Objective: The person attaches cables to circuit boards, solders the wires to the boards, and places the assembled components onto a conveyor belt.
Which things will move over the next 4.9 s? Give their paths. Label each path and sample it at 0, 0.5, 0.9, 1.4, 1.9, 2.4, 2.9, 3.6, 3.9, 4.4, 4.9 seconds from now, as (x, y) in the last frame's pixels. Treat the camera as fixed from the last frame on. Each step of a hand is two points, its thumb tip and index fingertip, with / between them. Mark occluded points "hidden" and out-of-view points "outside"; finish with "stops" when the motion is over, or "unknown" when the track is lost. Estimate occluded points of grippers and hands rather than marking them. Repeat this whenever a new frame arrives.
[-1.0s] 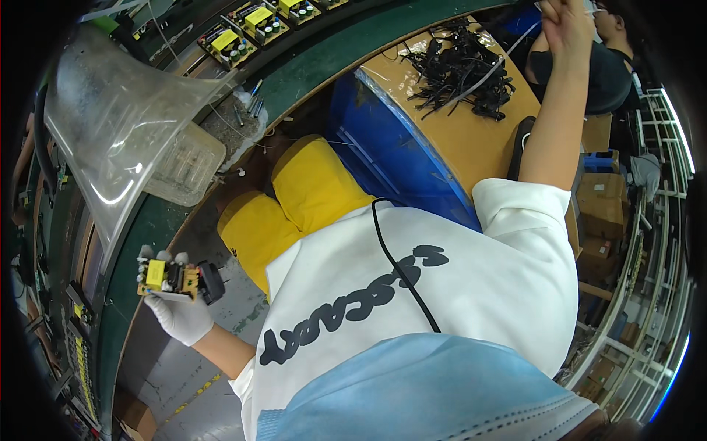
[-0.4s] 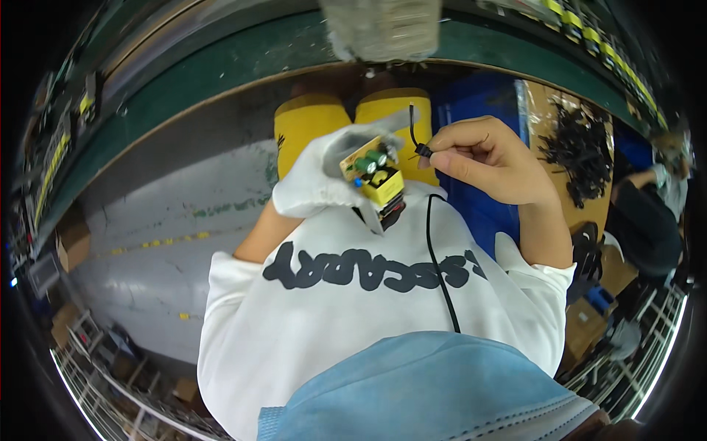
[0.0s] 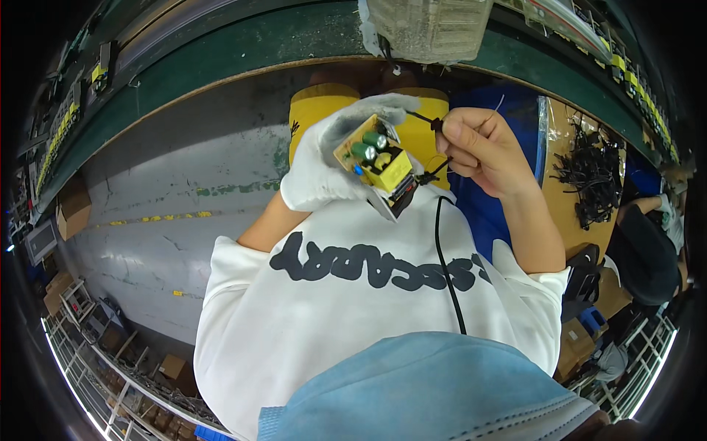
circuit board with yellow transformer and black plug: (379, 165) (379, 131) (399, 134) (399, 133) (397, 125) (391, 117) (377, 139) (378, 123) (391, 106) (400, 98) (401, 93)
short black cable: (440, 130) (440, 128) (431, 153) (433, 158) (448, 165) (441, 164) (420, 132) (413, 99) (443, 104) (441, 82) (438, 83)
thin silver solder wire: (499, 104) (503, 137) (495, 132) (485, 124) (474, 117) (466, 119) (473, 109) (497, 91) (472, 141) (445, 77) (442, 75)
left hand: (376, 201)/(391, 118) (379, 140)/(380, 92) (404, 155)/(397, 88) (405, 158)/(398, 88) (406, 155)/(393, 82) (405, 143)/(383, 76) (393, 146)/(387, 95) (407, 114)/(419, 105) (430, 102)/(424, 98) (441, 101)/(425, 96) (445, 100)/(431, 93)
right hand: (445, 128)/(437, 152) (452, 127)/(444, 143) (440, 143)/(440, 181) (438, 137)/(441, 183) (440, 127)/(445, 174) (432, 124)/(439, 168) (425, 121)/(424, 145) (460, 97)/(432, 101) (485, 105)/(469, 98) (458, 90)/(457, 85) (452, 88)/(449, 77)

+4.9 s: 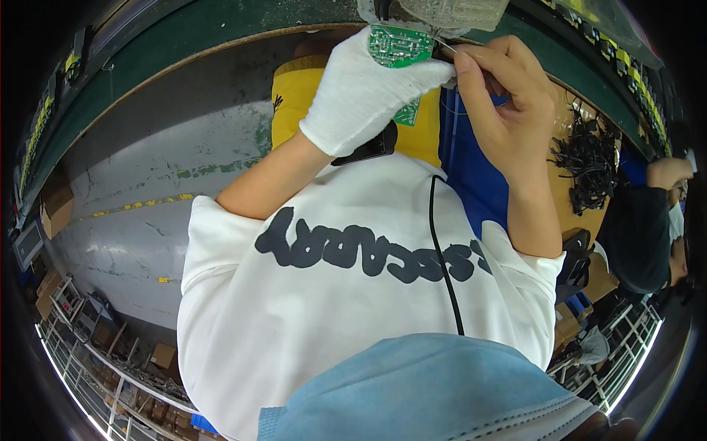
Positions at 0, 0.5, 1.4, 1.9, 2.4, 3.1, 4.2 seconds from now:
circuit board with yellow transformer and black plug: (399, 64) (398, 64) (401, 58) (400, 59) (390, 72) (210, 64) hidden
short black cable: (442, 55) (457, 73) hidden hidden (429, 52) (306, 54) hidden
thin silver solder wire: (447, 46) (458, 53) (453, 49) (449, 48) (480, 119) hidden hidden
left hand: (449, 74)/(432, 65) (446, 73)/(434, 71) (449, 73)/(448, 72) (453, 74)/(441, 71) (442, 80)/(427, 82) (203, 69)/(235, 3) unknown
right hand: (458, 61)/(455, 50) (473, 71)/(483, 67) (466, 64)/(472, 54) (463, 61)/(466, 52) (525, 85)/(521, 88) (419, 97)/(417, 137) (412, 106)/(407, 130)

